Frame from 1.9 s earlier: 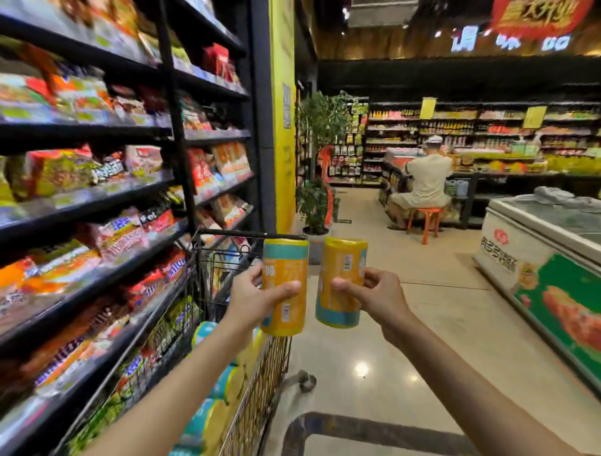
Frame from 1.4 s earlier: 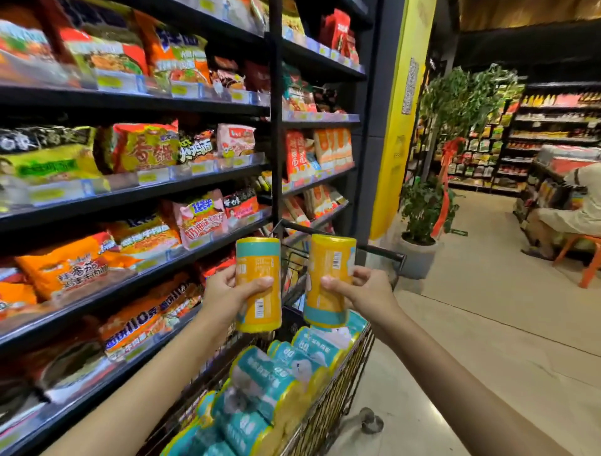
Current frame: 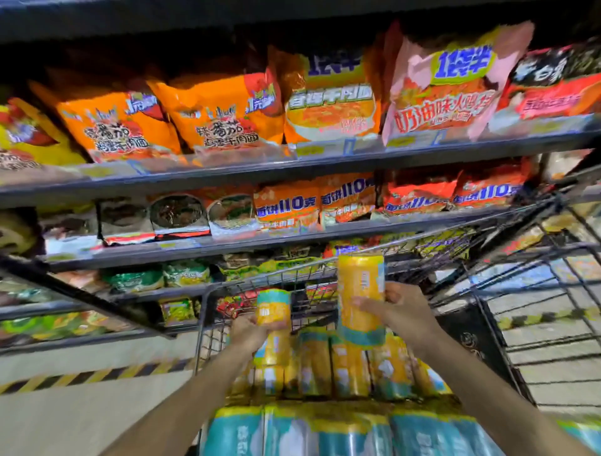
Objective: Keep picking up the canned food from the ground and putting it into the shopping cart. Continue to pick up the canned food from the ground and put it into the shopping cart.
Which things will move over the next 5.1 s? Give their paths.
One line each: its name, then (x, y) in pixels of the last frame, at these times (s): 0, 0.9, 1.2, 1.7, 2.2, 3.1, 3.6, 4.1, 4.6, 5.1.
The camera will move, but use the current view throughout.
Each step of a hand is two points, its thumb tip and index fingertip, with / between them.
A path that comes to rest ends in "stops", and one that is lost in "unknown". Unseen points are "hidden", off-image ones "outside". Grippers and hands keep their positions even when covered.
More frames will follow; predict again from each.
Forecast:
yellow can with teal band: (273, 327) (286, 353) (288, 361) (288, 361) (288, 361) hidden hidden hidden hidden hidden
yellow can with teal band: (362, 299) (385, 320) (390, 319) (407, 354) (411, 362) (497, 445) hidden hidden hidden hidden
left hand: (288, 324)/(278, 323) (308, 345)/(284, 335) (333, 308)/(307, 248) (333, 315)/(301, 249) (346, 318)/(314, 251) (291, 384)/(180, 296) unknown
right hand: (349, 301)/(356, 297) (375, 317)/(378, 309) (377, 313)/(393, 320) (385, 346)/(409, 348) (389, 344)/(417, 343) (318, 357)/(317, 247) unknown

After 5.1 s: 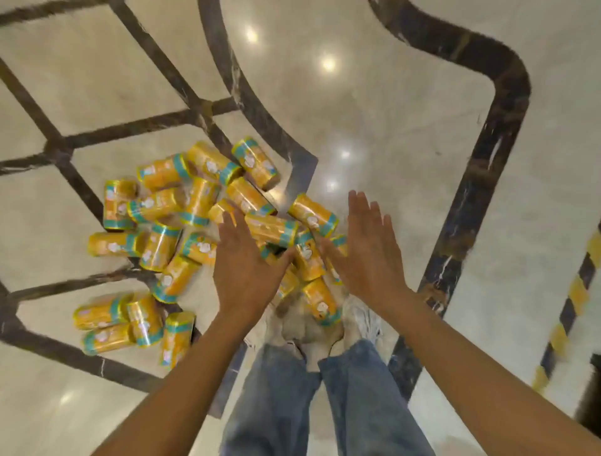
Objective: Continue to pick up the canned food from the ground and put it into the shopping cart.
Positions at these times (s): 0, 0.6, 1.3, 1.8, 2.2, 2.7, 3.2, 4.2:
yellow can with teal band: (285, 280) (275, 270) outside hidden hidden hidden hidden hidden
yellow can with teal band: (336, 256) (339, 255) outside hidden hidden hidden hidden hidden
left hand: (294, 243)/(231, 206) (283, 262)/(248, 263) outside unknown
right hand: (326, 231)/(357, 184) (328, 256)/(351, 238) outside unknown

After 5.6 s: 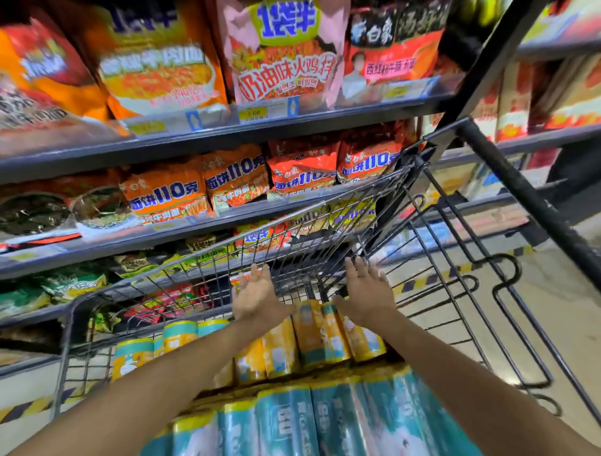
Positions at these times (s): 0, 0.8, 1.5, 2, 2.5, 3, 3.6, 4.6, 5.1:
right hand: (332, 287)/(349, 249) outside unknown

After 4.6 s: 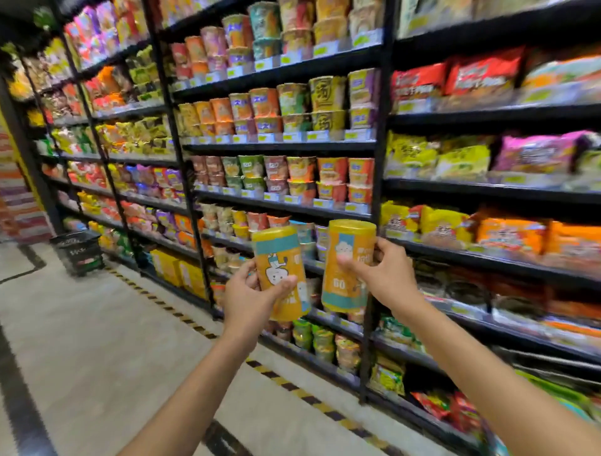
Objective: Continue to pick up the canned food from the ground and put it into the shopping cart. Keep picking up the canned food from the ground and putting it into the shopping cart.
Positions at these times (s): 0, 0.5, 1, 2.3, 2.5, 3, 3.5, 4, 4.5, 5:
yellow can with teal band: (281, 273) outside outside (543, 411) (542, 412) (543, 410) (543, 410) (543, 410) hidden hidden
yellow can with teal band: (348, 266) outside outside outside outside outside outside outside hidden hidden
left hand: (292, 280)/(270, 262) outside/(590, 297) outside (557, 421)/(544, 415) (559, 419)/(539, 421) (562, 380)/(537, 335) (566, 377)/(541, 330) (571, 350)/(533, 304) (480, 397)/(417, 348) outside
right hand: (335, 254)/(349, 244) outside outside (580, 401)/outside (581, 402)/outside (588, 415)/outside (589, 406)/outside (574, 343)/(582, 319) (482, 359)/(462, 313) outside

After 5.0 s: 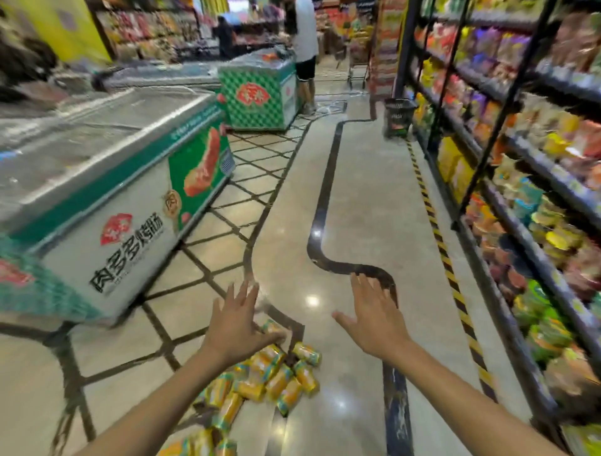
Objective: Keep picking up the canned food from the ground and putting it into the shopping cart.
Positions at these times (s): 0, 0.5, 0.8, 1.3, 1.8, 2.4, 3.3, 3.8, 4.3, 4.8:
yellow can with teal band: (306, 377) (306, 377) (306, 377) (306, 377) (303, 371) (297, 367) (154, 210) (123, 216) outside hidden
yellow can with teal band: (307, 354) (307, 354) (307, 354) (307, 354) (306, 352) (310, 336) (185, 182) (134, 177) (372, 434) hidden
left hand: (289, 331)/(256, 273) (259, 260)/(231, 231) (262, 249)/(232, 237) (275, 302)/(248, 304) (309, 360)/(289, 369) (298, 360)/(280, 365) (158, 200)/(127, 198) (135, 188)/(84, 187) (594, 386)/outside unknown
right hand: (331, 305)/(353, 268) (279, 247)/(289, 222) (274, 241)/(273, 221) (277, 288)/(272, 274) (301, 348)/(298, 336) (304, 337)/(299, 323) (178, 185)/(168, 159) (145, 173)/(88, 136) (453, 351)/(385, 410) unknown

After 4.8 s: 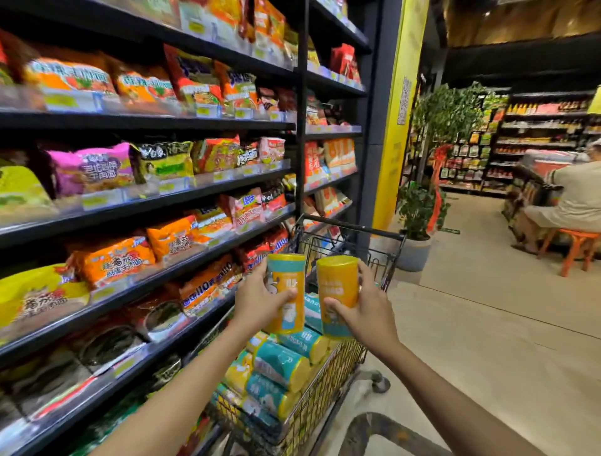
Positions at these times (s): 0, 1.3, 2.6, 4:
yellow can with teal band: (285, 293) (288, 278) (305, 305) hidden
yellow can with teal band: (338, 295) (308, 270) (313, 298) hidden
left hand: (297, 290)/(273, 255) (292, 270)/(286, 270) (304, 296)/(287, 305) (461, 433)/outside
right hand: (321, 297)/(354, 257) (303, 264)/(305, 250) (305, 293)/(305, 283) (416, 395)/(374, 393)

